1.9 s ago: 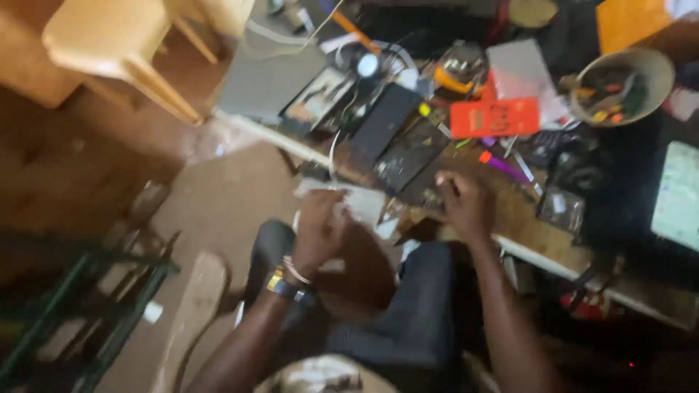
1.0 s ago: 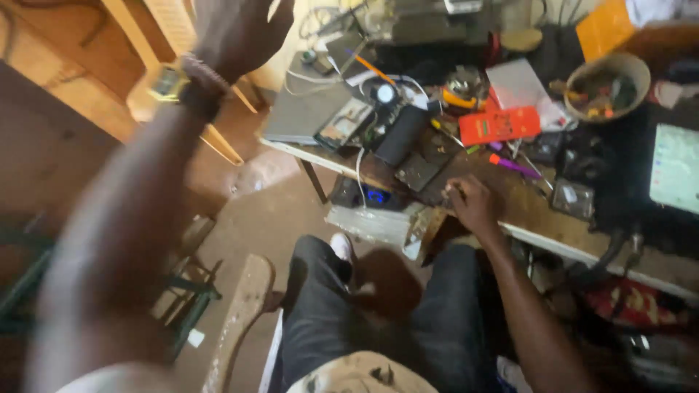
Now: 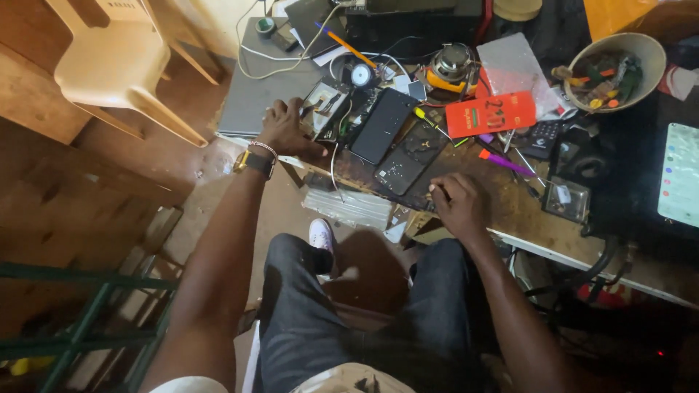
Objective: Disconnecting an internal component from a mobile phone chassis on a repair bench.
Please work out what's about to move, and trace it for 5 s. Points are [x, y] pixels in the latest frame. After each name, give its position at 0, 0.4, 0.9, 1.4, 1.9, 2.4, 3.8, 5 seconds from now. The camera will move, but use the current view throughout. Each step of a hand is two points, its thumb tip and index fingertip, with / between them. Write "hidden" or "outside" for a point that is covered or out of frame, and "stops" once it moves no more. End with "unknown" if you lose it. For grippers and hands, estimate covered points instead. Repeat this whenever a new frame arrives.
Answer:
opened phone with exposed internals: [323, 108] [320, 108] [306, 100] [309, 101] [305, 97] [298, 95] [283, 92] [283, 92]
left hand: [330, 153]/[301, 106] [320, 145]/[296, 108] [303, 136]/[277, 95] [307, 136]/[284, 108] [301, 134]/[286, 105] [286, 127]/[253, 89] [343, 131]/[350, 108] [343, 133]/[348, 109]

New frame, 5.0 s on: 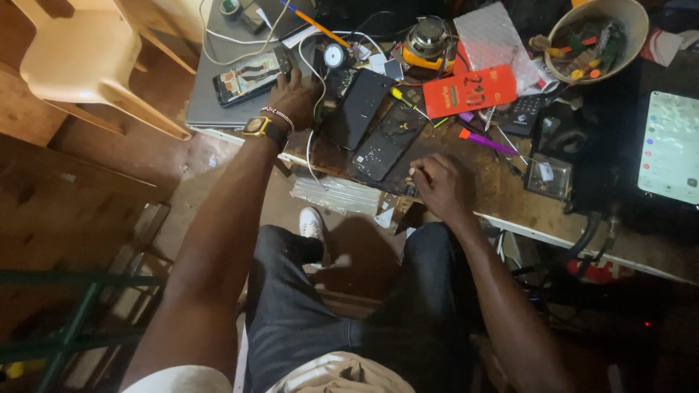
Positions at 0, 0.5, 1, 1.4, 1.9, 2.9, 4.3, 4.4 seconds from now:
left hand: [315, 119]/[319, 93] [317, 120]/[322, 88] [314, 113]/[320, 93] [307, 109]/[316, 94] [310, 110]/[312, 87] [333, 104]/[332, 87] [372, 170]/[377, 173] [371, 174]/[376, 175]
right hand: [416, 169]/[415, 169] [415, 169]/[413, 168] [415, 169]/[414, 169] [415, 169]/[414, 170] [415, 169]/[413, 166] [418, 167]/[416, 166] [427, 157]/[418, 155] [423, 160]/[410, 157]

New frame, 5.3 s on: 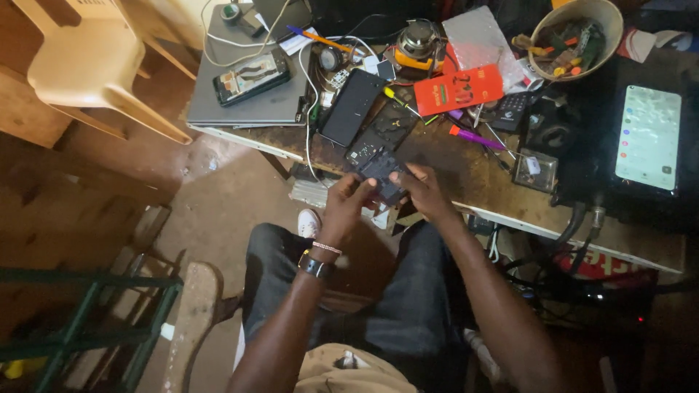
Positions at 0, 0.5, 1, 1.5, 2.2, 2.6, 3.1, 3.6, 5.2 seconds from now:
flat black phone battery: [383, 177] [415, 167] [467, 157] [460, 152] [460, 154] stops
left hand: [372, 180]/[370, 183] [410, 162]/[408, 159] [452, 153]/[454, 160] [449, 145]/[455, 148] [455, 149]/[449, 158] [456, 149]/[454, 146] [459, 149]/[447, 156] [454, 153]/[444, 160] [457, 154]/[443, 164]
right hand: [389, 174]/[387, 169] [434, 148]/[426, 146] [492, 150]/[480, 147] [467, 152]/[466, 153] [465, 152]/[468, 146] [479, 152]/[472, 151] [472, 151]/[472, 144] [483, 156]/[484, 155] [594, 309]/[597, 298]

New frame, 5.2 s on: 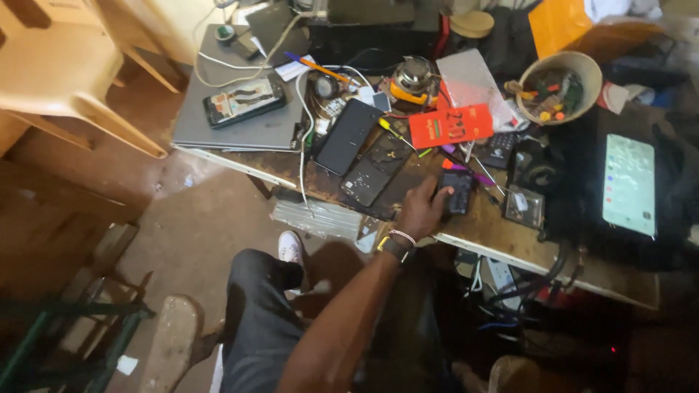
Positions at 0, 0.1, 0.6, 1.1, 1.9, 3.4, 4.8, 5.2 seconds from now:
left hand: [450, 188]/[436, 197] [452, 189]/[438, 197] [435, 179]/[429, 192] [460, 191]/[448, 188] [444, 188]/[440, 177] [447, 186]/[442, 194] [444, 184]/[440, 198] [453, 192]/[450, 196]
right hand: [602, 363]/[604, 351] [559, 299]/[561, 290] [456, 193]/[468, 183] [460, 190]/[462, 181] [462, 198]/[467, 187] [460, 198]/[461, 199] [445, 198]/[457, 183] [464, 200]/[462, 194]

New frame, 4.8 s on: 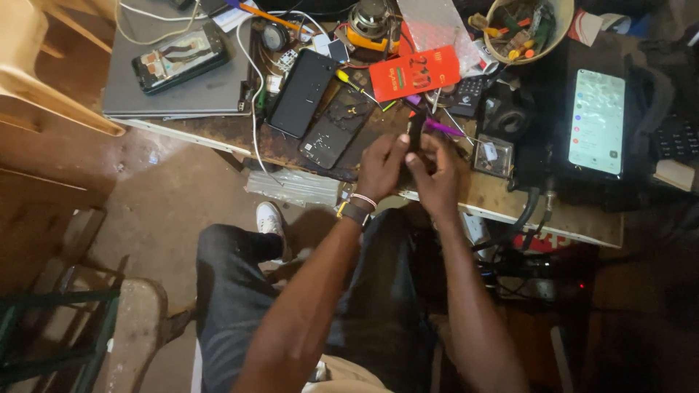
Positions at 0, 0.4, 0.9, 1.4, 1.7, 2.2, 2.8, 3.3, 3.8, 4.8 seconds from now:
flat black phone battery: [415, 135] [430, 144] [432, 148] [423, 150] [423, 149] [436, 155] [422, 163] [423, 164] [424, 155] [425, 157]
left hand: [405, 139]/[403, 155] [415, 147]/[412, 151] [419, 147]/[409, 152] [423, 153]/[408, 160] [422, 148]/[412, 154] [415, 146]/[414, 153] [409, 142]/[408, 152] [414, 141]/[410, 157] [421, 158]/[403, 160] [420, 162]/[407, 161]
right hand: [407, 154]/[418, 136] [428, 154]/[425, 148] [436, 151]/[442, 139] [429, 150]/[431, 131] [426, 147]/[429, 124] [448, 153]/[451, 143] [443, 147]/[430, 151] [445, 144]/[432, 141] [423, 152]/[428, 143] [429, 145]/[433, 135]

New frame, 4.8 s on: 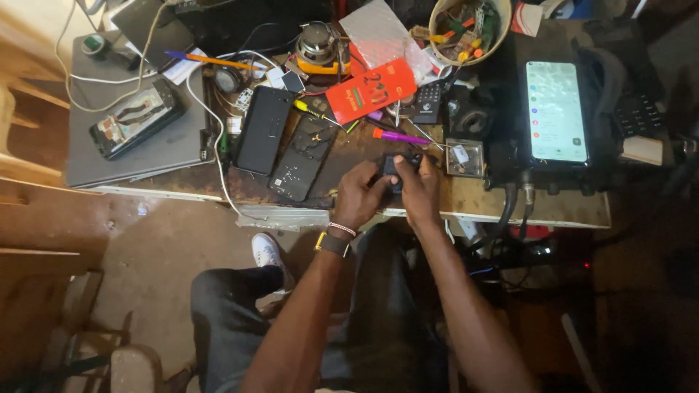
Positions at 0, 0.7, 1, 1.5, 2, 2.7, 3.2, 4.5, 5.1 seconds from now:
flat black phone battery: [399, 172] [389, 167] [389, 167] [393, 169] [389, 174] [397, 162] [385, 155] [397, 162] [401, 165]
left hand: [395, 178]/[382, 179] [380, 167]/[372, 181] [373, 161]/[372, 180] [374, 163]/[376, 178] [370, 158]/[374, 165] [381, 165]/[381, 173] [367, 159]/[370, 168] [385, 169]/[379, 175] [389, 171]/[381, 176]
right hand: [400, 160]/[403, 149] [397, 160]/[390, 157] [395, 160]/[390, 158] [407, 152]/[404, 148] [397, 157]/[394, 156] [417, 151]/[417, 150] [388, 172]/[392, 160] [403, 155]/[397, 157] [396, 159]/[395, 150]

